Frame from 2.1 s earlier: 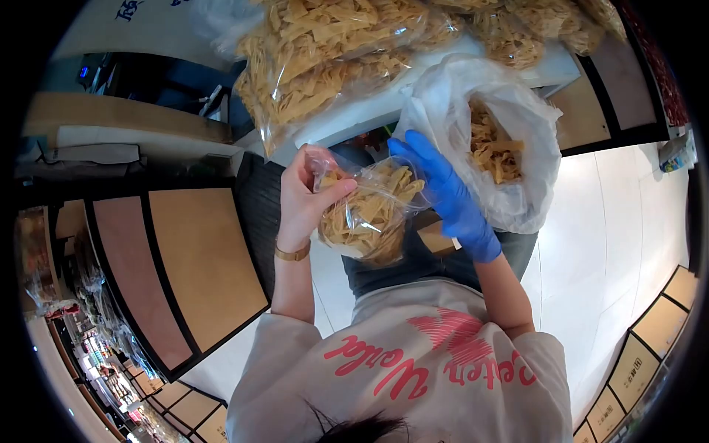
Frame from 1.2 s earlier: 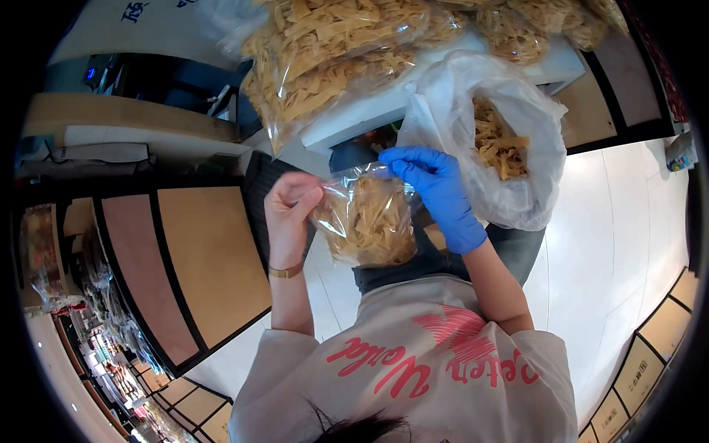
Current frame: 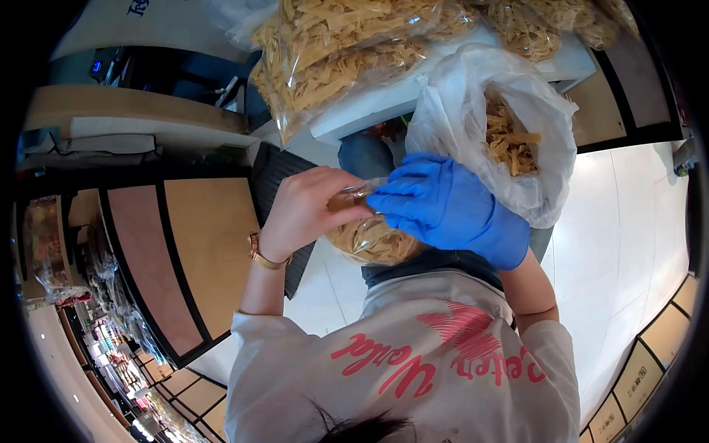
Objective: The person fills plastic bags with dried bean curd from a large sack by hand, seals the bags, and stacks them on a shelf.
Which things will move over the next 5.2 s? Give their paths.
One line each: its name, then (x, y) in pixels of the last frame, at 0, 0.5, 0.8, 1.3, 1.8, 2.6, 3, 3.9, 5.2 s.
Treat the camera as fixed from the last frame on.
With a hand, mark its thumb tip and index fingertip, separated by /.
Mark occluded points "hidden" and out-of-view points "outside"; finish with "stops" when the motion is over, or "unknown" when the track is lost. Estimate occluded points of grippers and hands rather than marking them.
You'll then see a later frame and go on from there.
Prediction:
clear zip bag of dried bean curd: (372, 227) (376, 227) (376, 223) (380, 223) (381, 229) (387, 220) (381, 217) (382, 224) (387, 227)
left hand: (365, 211)/(356, 186) (350, 212)/(347, 205) (347, 197)/(343, 181) (347, 193)/(340, 177) (358, 203)/(361, 194) (366, 176)/(365, 168) (351, 175)/(355, 168) (349, 192)/(351, 187) (345, 209)/(342, 203)
right hand: (400, 214)/(379, 196) (395, 207)/(387, 180) (392, 190)/(388, 185) (397, 200)/(392, 180) (387, 200)/(386, 184) (410, 193)/(396, 157) (412, 176)/(403, 160) (412, 179)/(410, 167) (420, 205)/(416, 192)

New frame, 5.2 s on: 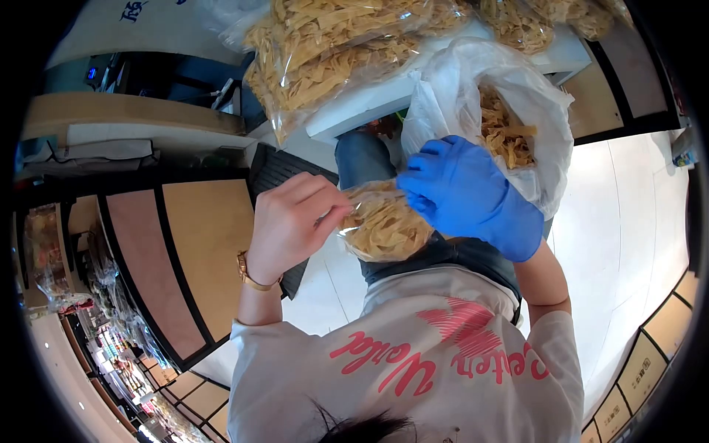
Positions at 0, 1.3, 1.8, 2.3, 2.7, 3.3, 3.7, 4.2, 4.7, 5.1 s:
clear zip bag of dried bean curd: (383, 223) (394, 224) (391, 227) (393, 227) (388, 225) (387, 219) (385, 225) (406, 223) (405, 234) (419, 238)
left hand: (341, 206)/(338, 200) (385, 217)/(372, 177) (363, 200)/(356, 199) (359, 200)/(354, 192) (340, 210)/(337, 199) (341, 197)/(337, 192) (348, 203)/(346, 199) (365, 203)/(360, 201) (388, 206)/(386, 202) (383, 204)/(382, 192)
right hand: (417, 200)/(412, 187) (409, 188)/(407, 177) (395, 192)/(397, 184) (396, 193)/(396, 183) (420, 197)/(410, 180) (432, 188)/(424, 176) (419, 199)/(409, 184) (433, 195)/(427, 174) (427, 209)/(427, 201) (434, 203)/(439, 198)

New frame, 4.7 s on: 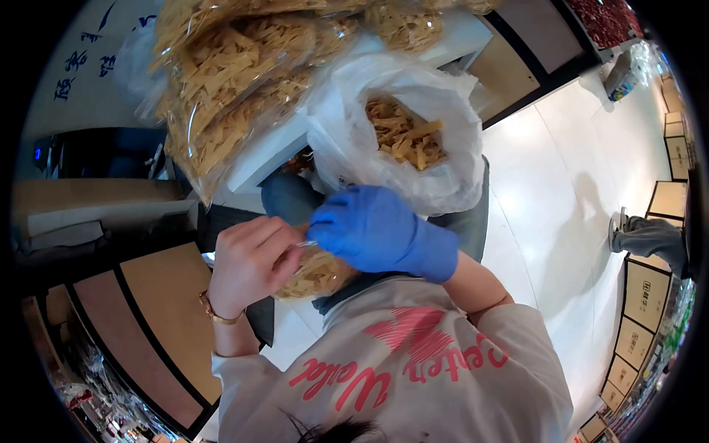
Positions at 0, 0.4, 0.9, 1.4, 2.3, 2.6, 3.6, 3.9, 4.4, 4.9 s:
clear zip bag of dried bean curd: (314, 268) (332, 266) (340, 275) (318, 264) (312, 260) (312, 256) (310, 267) (306, 261) (309, 254) (310, 255)
left hand: (291, 247)/(286, 245) (289, 245)/(283, 236) (297, 244)/(293, 241) (268, 257)/(258, 251) (285, 264)/(272, 262) (268, 263)/(258, 262) (307, 249)/(294, 245) (285, 258)/(271, 251) (248, 256)/(243, 251) (264, 256)/(259, 249)
right hand: (329, 240)/(326, 232) (336, 231)/(340, 224) (322, 237)/(328, 228) (323, 245)/(314, 232) (338, 244)/(327, 230) (358, 228)/(347, 216) (341, 242)/(336, 236) (358, 241)/(359, 231) (365, 220)/(383, 198) (315, 243)/(312, 231)

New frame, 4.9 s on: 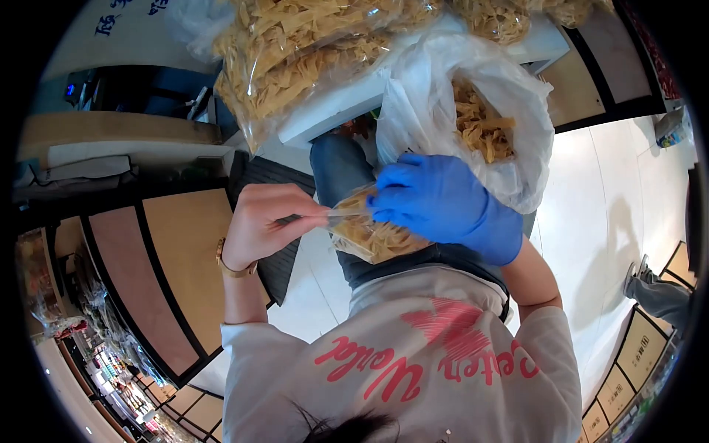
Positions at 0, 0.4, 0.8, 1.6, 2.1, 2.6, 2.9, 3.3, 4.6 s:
clear zip bag of dried bean curd: (377, 227) (387, 220) (389, 217) (383, 107) (483, 52) (562, 38) (403, 2) outside outside
left hand: (324, 218)/(321, 209) (320, 213)/(318, 206) (314, 227)/(317, 175) (382, 177)/(329, 119) (455, 154)/(402, 64) (481, 161)/(393, 39) (470, 213)/(409, 72) (397, 38)/outside (164, 52)/(165, 54)
right hand: (384, 214)/(384, 201) (433, 200)/(471, 194) (446, 176)/(462, 185) (429, 211)/(452, 125) (506, 142)/(514, 125) (534, 165)/(571, 141) (491, 198)/(541, 162) (548, 102)/(528, 77) (540, 79)/(517, 84)

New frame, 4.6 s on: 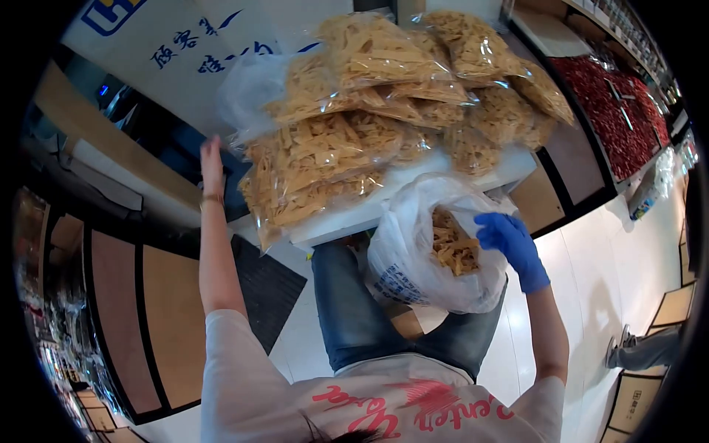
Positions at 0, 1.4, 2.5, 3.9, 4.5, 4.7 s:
clear zip bag of dried bean curd: (319, 89) (319, 89) (297, 85) (304, 110) (313, 93) (360, 69)
clear zip bag of dried bean curd: (305, 197) (259, 164) (271, 162) (258, 173) (268, 165) (263, 167)
left hand: (221, 132)/(217, 132) (283, 146)/(276, 146) (285, 145)/(276, 149) (297, 147)/(276, 140) stops
right hand: (493, 211)/(477, 215) (325, 173)/(295, 174) (360, 88)/(330, 66) (407, 150)/(390, 124) (409, 112)/(403, 77) (461, 88)/(462, 70)

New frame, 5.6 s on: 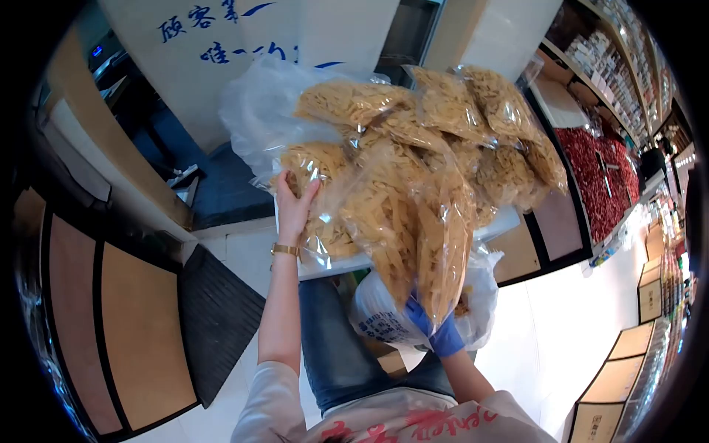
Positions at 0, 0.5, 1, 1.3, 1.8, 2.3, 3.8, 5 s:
clear zip bag of dried bean curd: (351, 102) (351, 102) (351, 102) (351, 102) (351, 102) (351, 102) (361, 145) (365, 144)
clear zip bag of dried bean curd: (443, 238) (458, 272) (459, 324) stops
clear zip bag of dried bean curd: (380, 221) (380, 221) (380, 221) (400, 241) (494, 254) (459, 273) (448, 275) (448, 275)
clear zip bag of dried bean curd: (321, 199) (324, 201) (327, 203) (329, 205) (334, 206) (334, 206) (324, 204) (331, 198)
right hand: (425, 294)/(424, 277) (480, 301)/(471, 299) (497, 313)/(512, 299) (425, 288)/(447, 240) (479, 292)/(504, 245) (455, 308)/(456, 262) (357, 191)/(326, 170) (444, 144)/(430, 135)

